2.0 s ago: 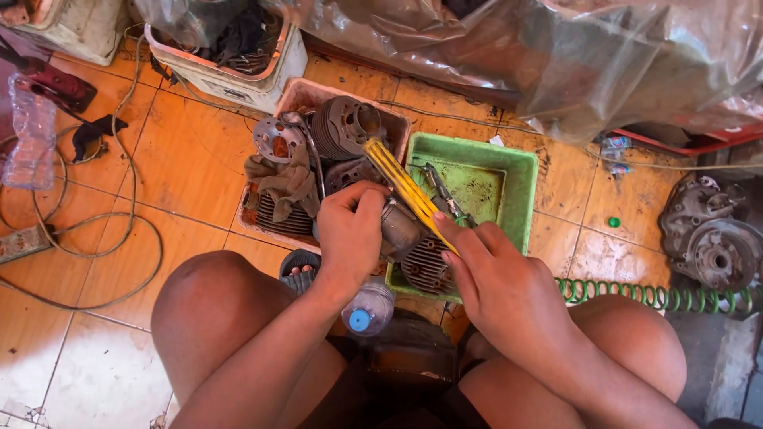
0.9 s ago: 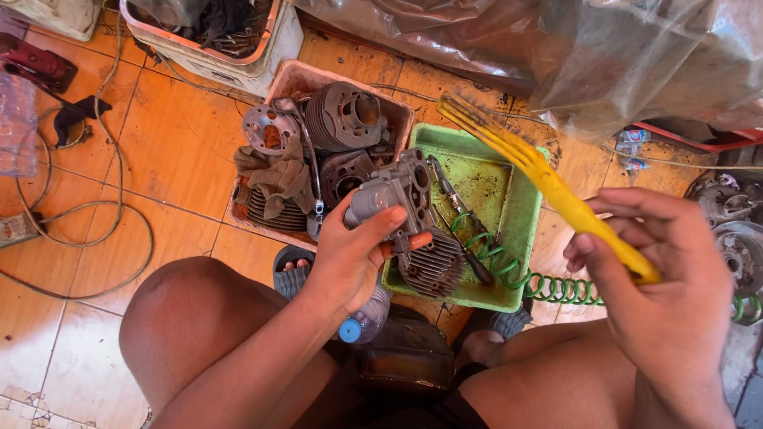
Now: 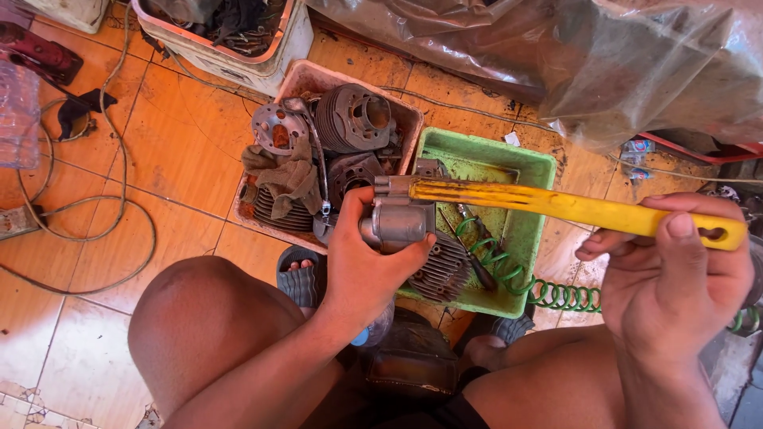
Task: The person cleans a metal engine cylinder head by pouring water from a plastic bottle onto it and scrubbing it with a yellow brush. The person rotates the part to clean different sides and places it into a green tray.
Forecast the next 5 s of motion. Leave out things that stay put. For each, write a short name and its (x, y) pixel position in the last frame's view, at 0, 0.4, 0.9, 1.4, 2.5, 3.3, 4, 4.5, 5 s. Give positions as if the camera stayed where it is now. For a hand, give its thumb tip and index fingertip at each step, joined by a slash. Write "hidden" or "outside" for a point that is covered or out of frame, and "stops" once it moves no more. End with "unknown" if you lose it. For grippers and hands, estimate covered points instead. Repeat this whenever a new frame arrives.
yellow wire brush: (566, 207) (552, 210) (512, 219) (518, 212) (522, 218) (567, 221) (561, 230) (546, 241) (538, 236)
gray metal engine part: (402, 216) (401, 222) (408, 235) (403, 229) (402, 226) (399, 230) (393, 227) (396, 241) (387, 235)
left hand: (432, 239)/(393, 204) (428, 248)/(389, 206) (431, 258)/(406, 215) (425, 257)/(390, 206) (424, 253)/(387, 204) (421, 257)/(383, 201) (419, 256)/(377, 198) (423, 270)/(385, 211) (418, 263)/(375, 205)
right hand: (679, 221)/(665, 214) (670, 224)/(655, 219) (618, 233)/(603, 227) (623, 226)/(609, 220) (629, 238)/(616, 232) (696, 240)/(670, 233) (690, 257)/(673, 247) (669, 280)/(646, 257) (662, 276)/(644, 257)

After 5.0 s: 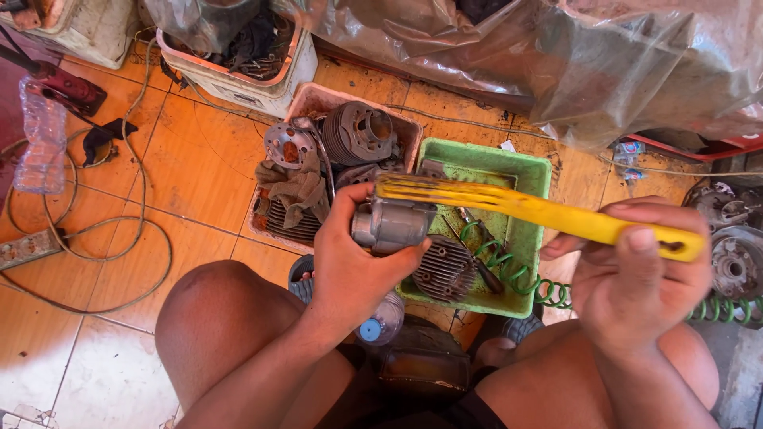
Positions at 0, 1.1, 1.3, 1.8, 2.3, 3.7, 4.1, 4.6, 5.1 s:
yellow wire brush: (532, 210) (563, 247) (597, 241) (554, 240) (531, 233) (509, 245) (695, 172) (463, 296) (483, 251)
gray metal engine part: (395, 219) (409, 242) (390, 221) (383, 219) (399, 226) (420, 242) (391, 233) (416, 218) (439, 217)
left hand: (425, 243)/(383, 194) (439, 272)/(406, 212) (424, 254)/(382, 199) (415, 247)/(374, 203) (432, 254)/(393, 204) (451, 272)/(412, 226) (384, 247)/(379, 206) (413, 224)/(395, 209) (443, 237)/(414, 207)
right hand: (642, 230)/(628, 220) (686, 286)/(669, 262) (721, 273)/(697, 259) (636, 266)/(645, 252) (619, 257)/(608, 247) (604, 283)/(589, 260) (696, 279)/(697, 258) (474, 350)/(470, 353) (483, 299)/(470, 306)

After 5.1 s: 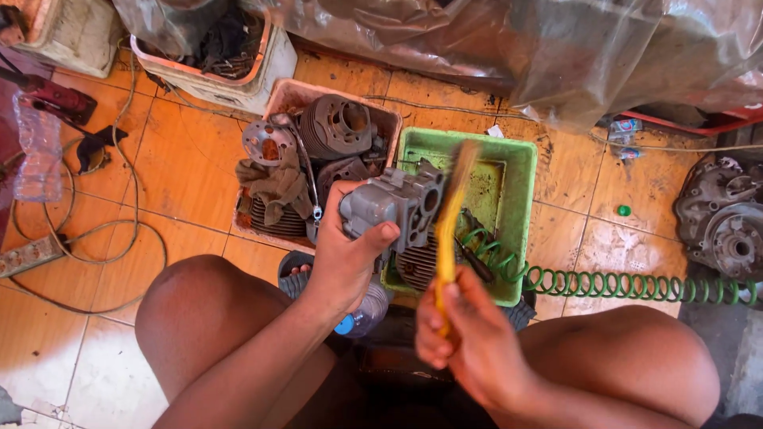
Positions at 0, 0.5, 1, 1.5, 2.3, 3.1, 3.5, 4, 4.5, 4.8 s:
yellow wire brush: (446, 238) (447, 237) (434, 271) (401, 292) (419, 289) (431, 267) (428, 283) (465, 226) (408, 275) (411, 262)
gray metal engine part: (393, 206) (372, 202) (369, 225) (332, 227) (253, 230) (319, 244) (308, 246) (291, 212) (335, 223) (341, 235)
left hand: (393, 226)/(373, 197) (346, 189)/(389, 177) (317, 250)/(369, 177) (297, 226)/(342, 185) (187, 222)/(274, 186) (259, 224)/(332, 199) (245, 225)/(328, 204) (226, 191)/(314, 171) (323, 209)/(353, 209) (344, 229)/(358, 217)
right hand: (445, 288)/(435, 295) (452, 287)/(442, 307) (437, 329)/(432, 346) (414, 334)/(425, 348) (418, 331)/(432, 344) (426, 309)/(439, 322) (423, 317)/(438, 335) (469, 272)/(458, 284) (428, 310)/(417, 324) (429, 298)/(421, 321)

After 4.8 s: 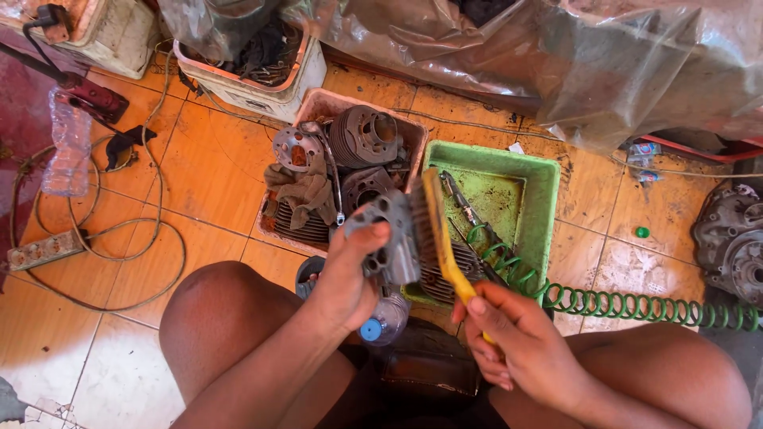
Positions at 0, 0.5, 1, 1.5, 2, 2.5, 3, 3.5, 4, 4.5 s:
yellow wire brush: (451, 268) (454, 264) (469, 292) (555, 327) (525, 345) (505, 342) (483, 350) (487, 342) (488, 344) (496, 346)
gray metal engine part: (386, 237) (401, 241) (416, 259) (479, 294) (475, 289) (457, 265) (442, 259) (430, 260) (448, 280) (456, 293)
left hand: (392, 231)/(402, 221) (403, 229)/(405, 219) (422, 245)/(420, 239) (483, 270)/(493, 271) (481, 263)/(495, 267) (452, 241)/(470, 246) (435, 242)/(454, 222) (427, 241)/(447, 237) (451, 266)/(475, 253) (460, 279)/(474, 266)
right hand: (470, 305)/(458, 327) (463, 305)/(457, 325) (469, 332)/(476, 351) (556, 374)/(550, 396) (534, 398)/(533, 405) (514, 393)/(515, 389) (495, 397)/(493, 394) (495, 391)/(494, 392) (480, 379)/(483, 394) (491, 383)/(491, 397)

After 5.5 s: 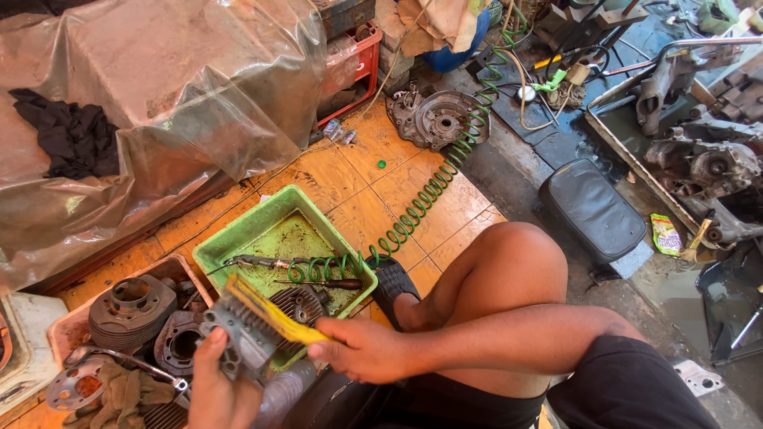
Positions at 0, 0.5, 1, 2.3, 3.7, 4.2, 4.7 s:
yellow wire brush: (290, 329) (278, 344) (266, 332) (187, 314) (187, 281) (170, 344) (147, 375)
gray metal engine part: (241, 336) (205, 342) (207, 344) (126, 349) (78, 362) (81, 354) (48, 353)
left hand: (225, 330)/(248, 305) (182, 336)/(201, 306) (184, 343)/(208, 309) (115, 339)/(131, 335) (34, 382)/(60, 326) (52, 383)/(52, 342) outside/(53, 322)
right hand: (311, 351)/(332, 356) (303, 368)/(324, 371) (288, 357)/(313, 359) (207, 333)/(223, 344) (220, 287)/(196, 272) (192, 366)/(203, 369) (164, 399)/(167, 419)

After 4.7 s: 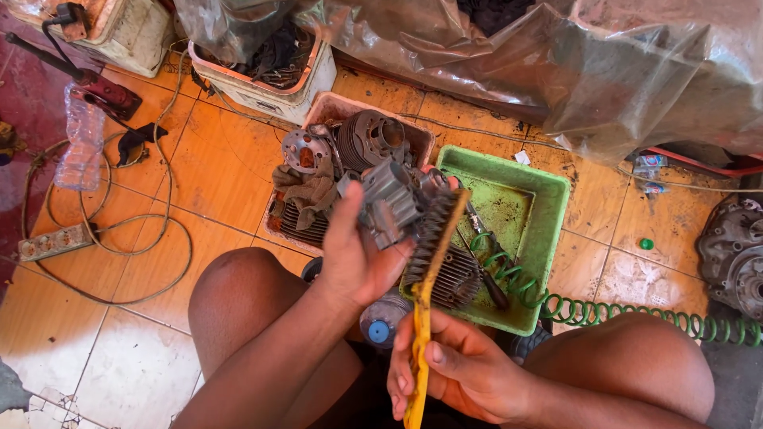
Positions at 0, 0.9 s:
yellow wire brush: (423, 300) (460, 264)
gray metal engine part: (390, 203) (369, 204)
left hand: (356, 187)/(409, 177) (317, 175)/(364, 166)
right hand: (427, 349)/(402, 348) (463, 288)/(454, 287)

